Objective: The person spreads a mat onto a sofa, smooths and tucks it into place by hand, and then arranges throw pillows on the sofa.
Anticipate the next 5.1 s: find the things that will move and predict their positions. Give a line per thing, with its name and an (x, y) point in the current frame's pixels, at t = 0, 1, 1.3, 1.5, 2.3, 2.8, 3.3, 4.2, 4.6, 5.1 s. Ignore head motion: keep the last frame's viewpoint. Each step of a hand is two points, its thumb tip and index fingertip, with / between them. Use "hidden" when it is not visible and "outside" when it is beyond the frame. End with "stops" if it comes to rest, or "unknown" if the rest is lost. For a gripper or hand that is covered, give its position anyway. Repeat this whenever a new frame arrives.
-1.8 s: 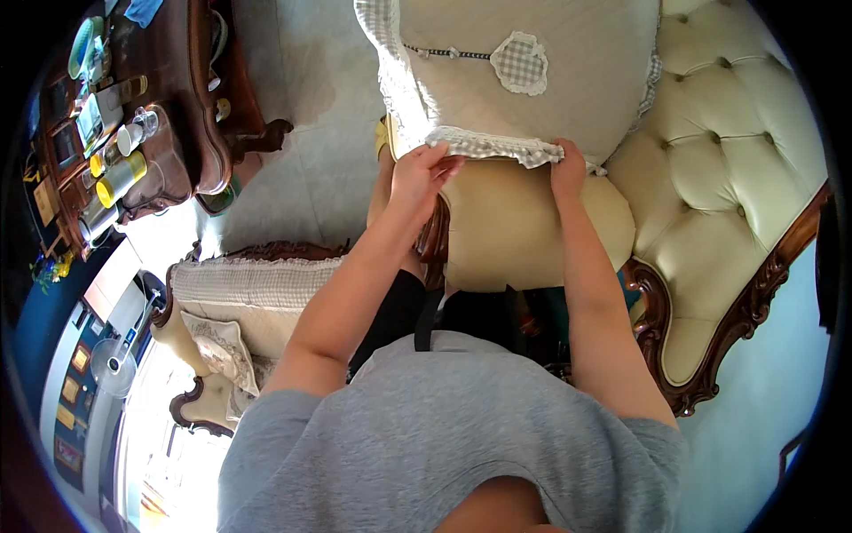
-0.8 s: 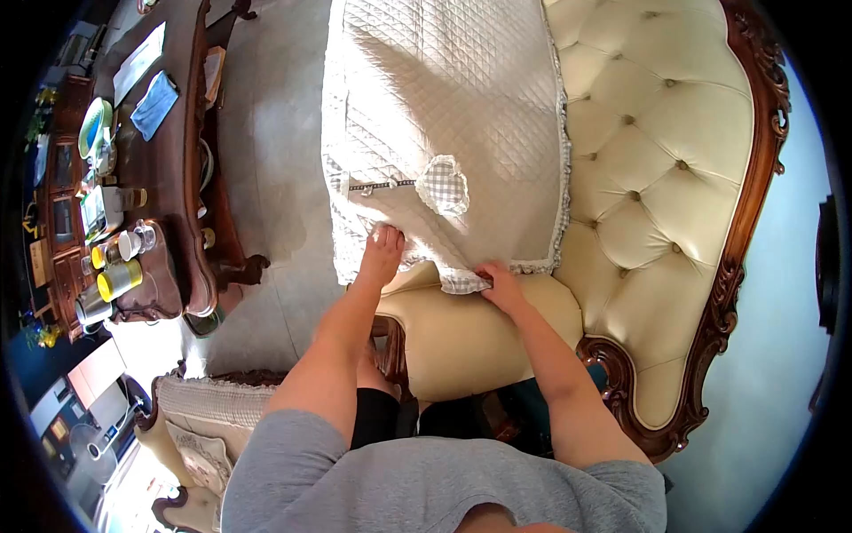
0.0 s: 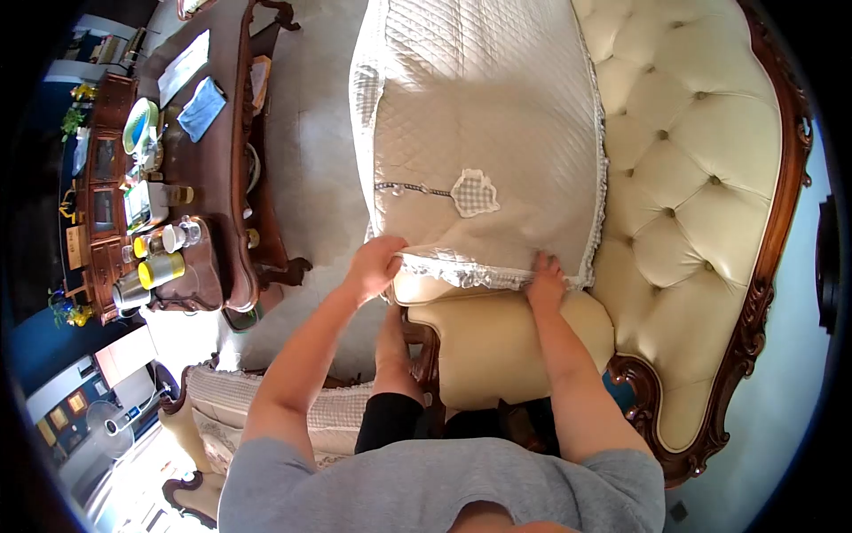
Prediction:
beige quilted sofa mat with checkered ruffle: (479, 107) (508, 68) (502, 81) (502, 103) (500, 204) (500, 216) (498, 227) (499, 230) stops
left hand: (394, 257)/(400, 249) (401, 279)/(410, 268) (413, 274)/(422, 265) (416, 285)/(427, 276) (420, 290)/(432, 284) (416, 314)/(423, 308) (432, 293)/(436, 279) (435, 307)/(440, 306) (451, 304)/(451, 301) (467, 295)/(452, 300)
right hand: (536, 287)/(547, 258) (639, 272)/(632, 259) (620, 259)/(616, 254) (612, 265)/(611, 262) (596, 273)/(596, 275) (582, 279)/(581, 273) (532, 284)/(534, 270) (540, 288)/(540, 287) (529, 293)/(528, 288) (511, 291)/(520, 290)

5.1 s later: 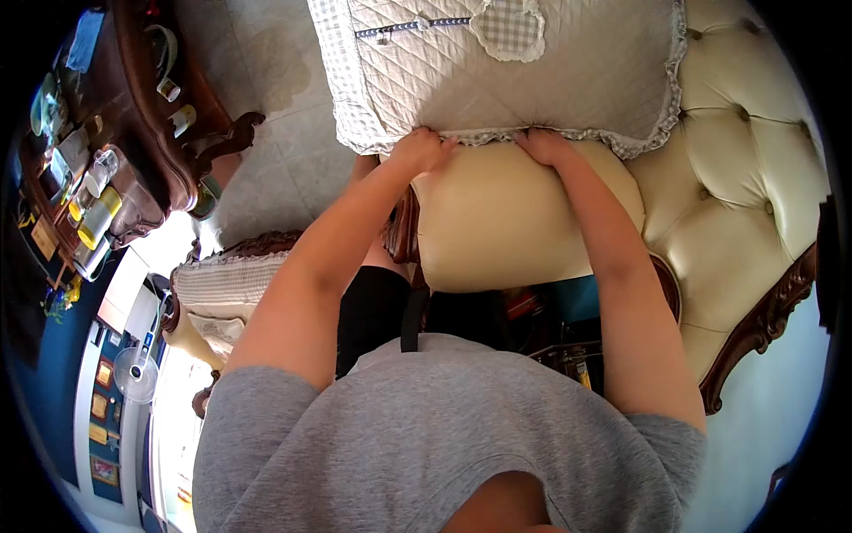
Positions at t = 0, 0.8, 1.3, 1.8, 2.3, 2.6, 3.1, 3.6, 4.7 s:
beige quilted sofa mat with checkered ruffle: (503, 60) (487, 62) (479, 59) (472, 37) (490, 41) (483, 33) (488, 29) (487, 20) outside
left hand: (454, 141)/(432, 145) (487, 141)/(484, 134) (490, 136)/(484, 137) (529, 109)/(529, 93) (531, 67)/(544, 33) (526, 67)/(542, 38) (522, 67)/(539, 38) (519, 65)/(536, 37) (515, 63)/(528, 37)
right hand: (516, 136)/(527, 133) (503, 124)/(520, 115) (506, 130)/(519, 121) (503, 120)/(515, 108) (539, 136)/(543, 139) (582, 144)/(587, 144) (567, 141)/(570, 139) (572, 138)/(579, 139) (622, 99)/(611, 103)

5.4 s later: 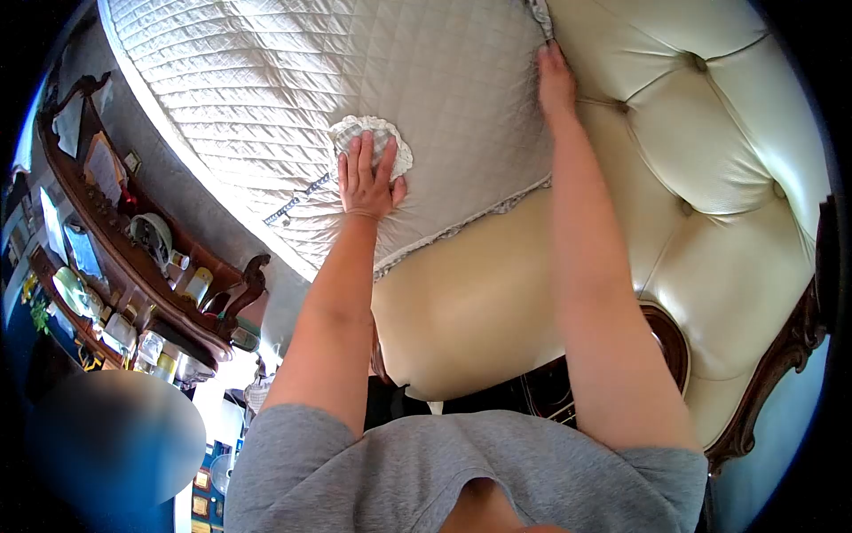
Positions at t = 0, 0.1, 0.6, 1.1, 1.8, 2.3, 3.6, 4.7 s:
beige quilted sofa mat with checkered ruffle: (339, 93) (342, 94) (344, 99) (336, 84) (343, 91) (353, 120) outside outside
left hand: (399, 174)/(393, 142) (399, 173)/(393, 142) (399, 175)/(392, 143) (397, 177)/(393, 143) (395, 175)/(391, 143) (395, 179)/(394, 145) (273, 416)/(273, 405) (127, 352)/(128, 340)
right hand: (540, 49)/(550, 40) (542, 39)/(543, 36) (543, 42)/(543, 38) (533, 94)/(557, 64) outside (517, 19)/outside (451, 380)/(440, 372) (328, 406)/(325, 402)

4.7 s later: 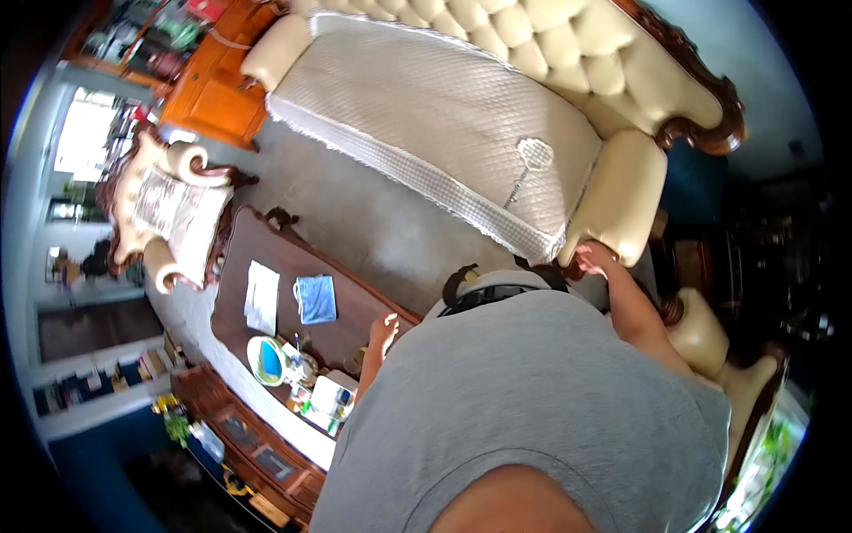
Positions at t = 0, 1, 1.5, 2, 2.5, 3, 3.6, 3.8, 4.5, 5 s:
beige quilted sofa mat with checkered ruffle: (439, 127) (439, 127) (439, 127) (439, 127) (439, 127) (439, 127) (354, 78) (348, 58) (358, 73) (363, 74)
left hand: (397, 318)/(397, 313) (314, 265)/(318, 262) (263, 231)/(267, 230) (239, 156)/(243, 155) (247, 128)/(251, 128) (296, 64)/(294, 63) (306, 60)/(301, 59) (322, 35)/(319, 27) (334, 32)/(329, 34) (332, 34)/(330, 34)
right hand: (580, 253)/(577, 257) (440, 133)/(435, 133) (399, 138)/(400, 142) (358, 144)/(361, 144) (339, 89)/(340, 89) (381, 60)/(393, 52) (388, 53)/(395, 46) stops

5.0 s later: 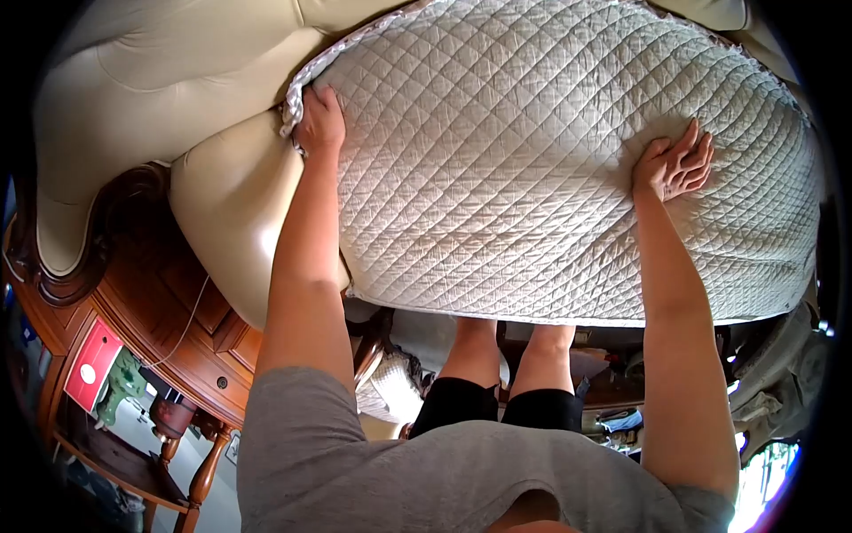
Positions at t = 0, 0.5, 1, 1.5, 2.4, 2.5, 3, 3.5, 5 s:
beige quilted sofa mat with checkered ruffle: (556, 160) (568, 161) (570, 156) (587, 158) (601, 161) (601, 162) (620, 165) (607, 165) (550, 167)
left hand: (327, 87)/(312, 89) (354, 85)/(334, 74) (406, 52)/(374, 39) (423, 51)/(394, 32) (497, 15)/(471, 12) (491, 16)/(471, 11) (590, 64)/(574, 7) (591, 33)/(562, 10) (364, 85)/(346, 59)

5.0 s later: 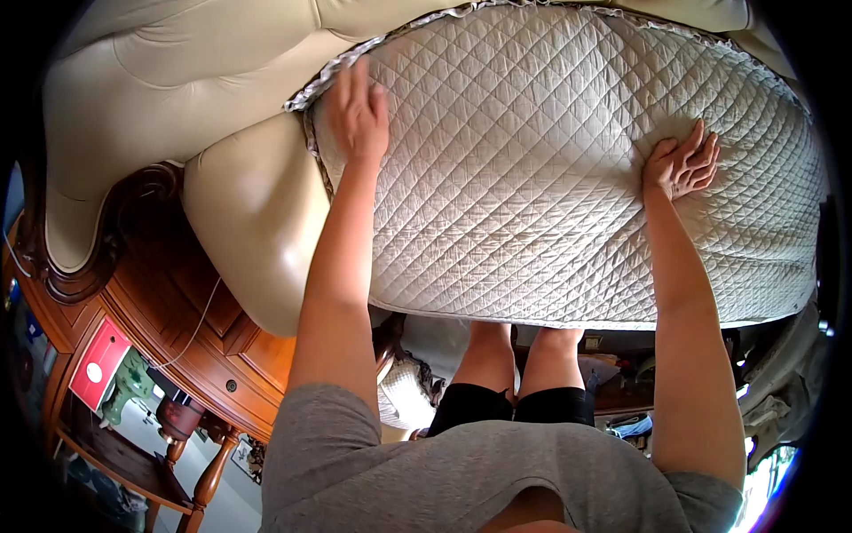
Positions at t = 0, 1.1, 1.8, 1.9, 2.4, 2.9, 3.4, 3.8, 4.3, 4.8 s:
beige quilted sofa mat with checkered ruffle: (566, 167) (571, 161) (612, 162) (614, 163) (632, 177) (680, 177) (688, 166) (672, 164) (662, 158) (646, 160)
left hand: (382, 86)/(365, 60) (348, 66)/(338, 75) (452, 52)/(432, 23) (456, 48)/(435, 19) (451, 34)/(432, 19) (600, 57)/(577, 19) (599, 61)/(586, 22) (599, 62)/(582, 24) stops
right hand: (674, 136)/(699, 120) (676, 136)/(700, 120) (679, 139)/(702, 122) (678, 139)/(701, 122) (678, 142)/(703, 125) (683, 148)/(707, 127) (697, 52)/(707, 56) (692, 55)/(692, 57) (656, 60)/(663, 33) (639, 41)/(648, 34)

